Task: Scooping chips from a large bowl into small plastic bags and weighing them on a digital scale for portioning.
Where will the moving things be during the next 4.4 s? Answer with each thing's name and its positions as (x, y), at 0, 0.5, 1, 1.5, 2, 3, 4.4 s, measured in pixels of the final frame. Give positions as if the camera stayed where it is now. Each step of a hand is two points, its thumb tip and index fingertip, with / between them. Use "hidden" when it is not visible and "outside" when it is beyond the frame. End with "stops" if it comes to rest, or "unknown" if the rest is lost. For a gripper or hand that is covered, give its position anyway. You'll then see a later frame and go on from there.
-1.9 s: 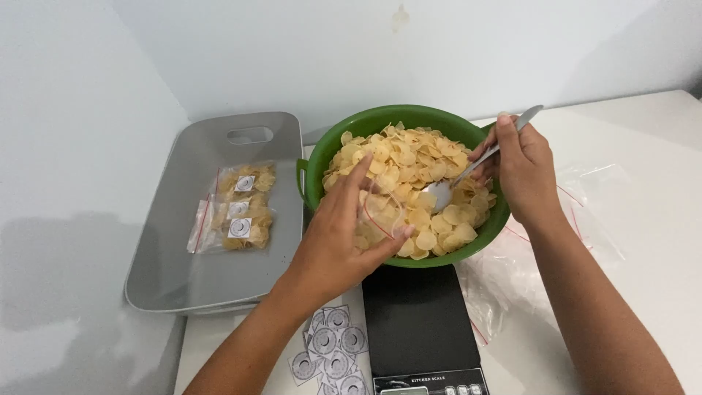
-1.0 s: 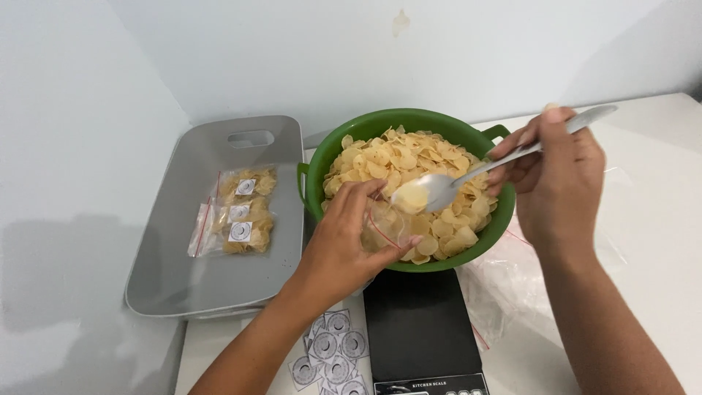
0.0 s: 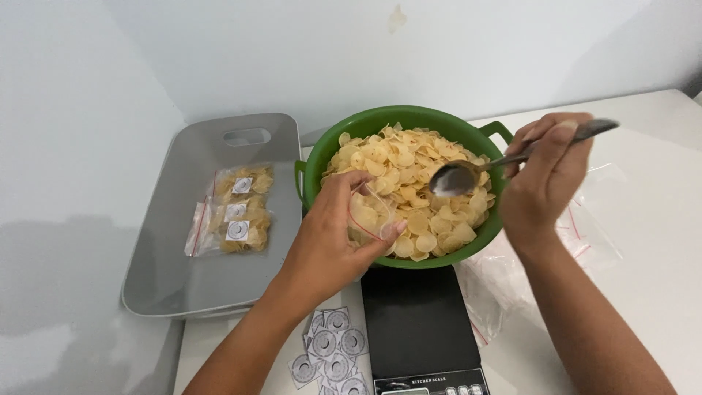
metal spoon: (511, 159) (476, 168) (521, 155) (497, 149) (499, 145) (479, 175) (455, 178)
small clear zip bag of chips: (370, 221) (367, 224) (372, 229) (371, 225) (371, 226) (379, 232) (418, 184)
left hand: (398, 227)/(374, 183) (399, 232)/(367, 183) (402, 238)/(370, 195) (402, 237)/(370, 190) (400, 236)/(370, 189) (409, 240)/(380, 191) (406, 237)/(366, 156)
right hand: (569, 124)/(536, 133) (505, 117)/(488, 143) (561, 101)/(542, 121) (525, 108)/(513, 132) (534, 109)/(517, 129) (528, 130)/(505, 157) (446, 180)/(481, 187)

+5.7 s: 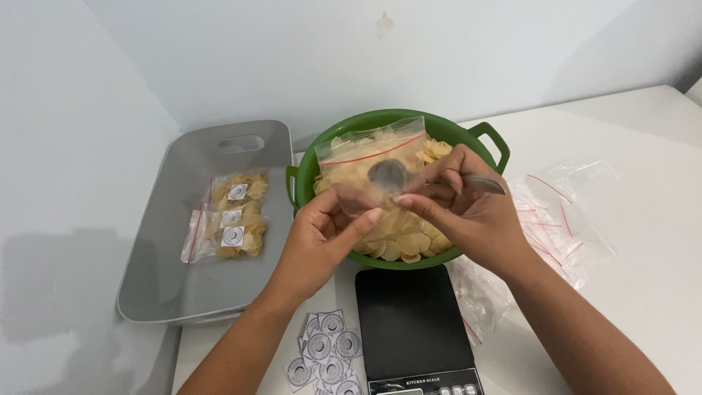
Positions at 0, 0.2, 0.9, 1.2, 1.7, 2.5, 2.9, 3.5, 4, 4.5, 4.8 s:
metal spoon: (434, 180) (437, 180) (437, 183) (433, 189) (431, 190) (422, 198) (426, 197) (426, 192) (477, 165) (485, 171) (486, 179)
small clear zip bag of chips: (378, 184) (382, 187) (354, 218) (381, 223) (377, 228) (381, 241) (384, 241) (381, 245) (348, 228) (339, 226) (336, 225)
left hand: (379, 213)/(377, 202) (379, 216)/(373, 207) (361, 212)/(340, 205) (383, 225)/(377, 239) (414, 262)/(369, 170) (400, 248)/(377, 196) (408, 259)/(382, 200) (415, 254)/(396, 215) (377, 245)/(357, 197) (367, 242)/(351, 191) (362, 241)/(345, 175)
right hand: (404, 199)/(449, 191) (405, 197)/(453, 194) (403, 206)/(451, 204) (397, 214)/(446, 212) (401, 215)/(459, 211) (391, 231)/(437, 221) (395, 223)/(443, 219) (389, 246)/(430, 213) (518, 116)/(486, 153) (519, 122)/(485, 174) (552, 145)/(506, 166)

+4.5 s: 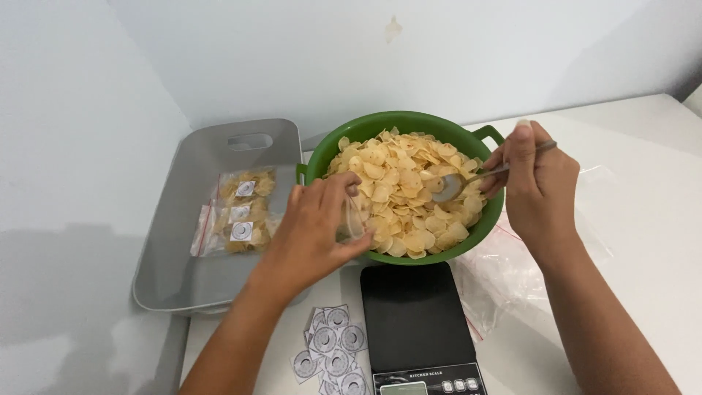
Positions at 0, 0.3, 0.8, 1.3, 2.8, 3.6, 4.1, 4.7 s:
metal spoon: (491, 171) (491, 179) (484, 153) (425, 185) (480, 150) (481, 151) (438, 186) (496, 170)
left hand: (376, 238)/(361, 189) (371, 237)/(357, 172) (375, 226)/(340, 157) (382, 232)/(351, 155) (371, 232)/(364, 157) (379, 233)/(356, 155) stops
right hand: (525, 124)/(491, 174) (555, 147)/(511, 167) (553, 100)/(511, 136) (464, 139)/(446, 176) (517, 98)/(497, 133) (534, 91)/(504, 133) (467, 138)/(443, 174) (516, 106)/(515, 146)

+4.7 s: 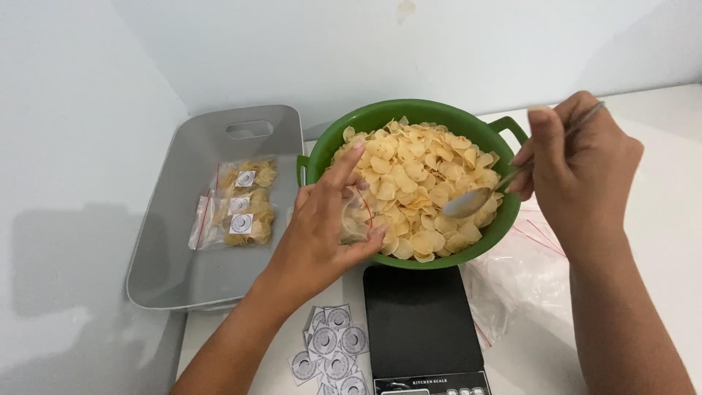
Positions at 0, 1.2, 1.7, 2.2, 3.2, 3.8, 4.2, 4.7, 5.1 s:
metal spoon: (516, 173) (478, 152) (494, 144) (479, 164) (527, 144) (506, 159) (481, 159) (489, 152) (490, 151)
right hand: (543, 101)/(539, 146) (528, 100)/(508, 132) (564, 86)/(534, 129) (547, 105)/(516, 142) (581, 85)/(539, 137) (547, 90)/(512, 153) (513, 102)/(495, 146) (538, 95)/(515, 136) (546, 91)/(522, 137)

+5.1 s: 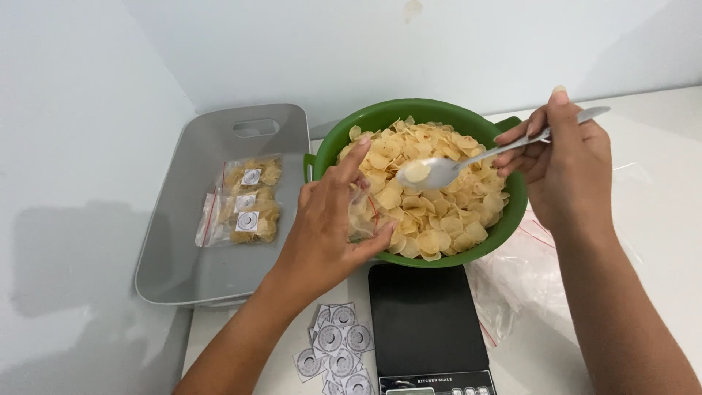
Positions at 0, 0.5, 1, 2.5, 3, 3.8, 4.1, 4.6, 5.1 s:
metal spoon: (498, 150) (452, 183) (505, 157) (498, 153) (463, 187) stops
small clear zip bag of chips: (361, 215) (358, 216) (355, 213) (331, 213) (383, 305) (445, 307) (431, 315) stops
left hand: (393, 228)/(366, 147) (394, 226)/(365, 145) (391, 220)/(362, 144) (369, 211)/(320, 126) (408, 298)/(380, 168) (429, 338)/(430, 303) (411, 346)/(401, 306) (361, 294)/(360, 286) (363, 290)/(367, 285)
right hand: (556, 90)/(531, 136) (492, 168)/(472, 181) (542, 105)/(508, 144) (565, 128)/(533, 150) (472, 236)/(475, 205) (442, 334)/(438, 293) (441, 323)/(448, 296) (529, 294)/(528, 283) (505, 376)/(476, 366)

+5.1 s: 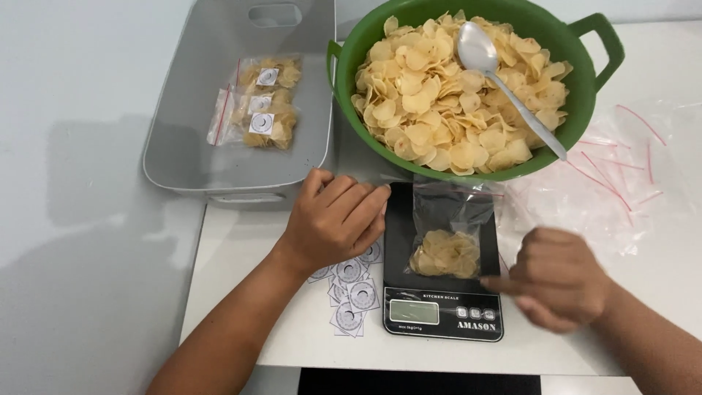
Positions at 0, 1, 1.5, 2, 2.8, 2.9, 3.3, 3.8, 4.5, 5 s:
small clear zip bag of chips: (449, 233) (446, 231) (401, 186) (425, 199) (418, 194) (416, 192) (417, 197) (429, 213) (445, 230) (445, 230)
left hand: (380, 197)/(384, 192) (418, 234)/(437, 214) (354, 197)/(371, 169) (388, 227)/(404, 188) (380, 215)/(394, 175) (377, 213)/(391, 173) (377, 215)/(393, 174) (390, 232)/(406, 186) (396, 222)/(399, 190) (393, 220)/(398, 192)
right hand: (519, 298)/(487, 287) (478, 317)/(451, 312) (471, 314)/(467, 316) (499, 245)/(485, 225) (506, 226)/(506, 199) (509, 224)/(508, 199) (506, 227)/(502, 204) (506, 227)/(502, 204) (525, 215)/(528, 198) (522, 216)/(526, 200)

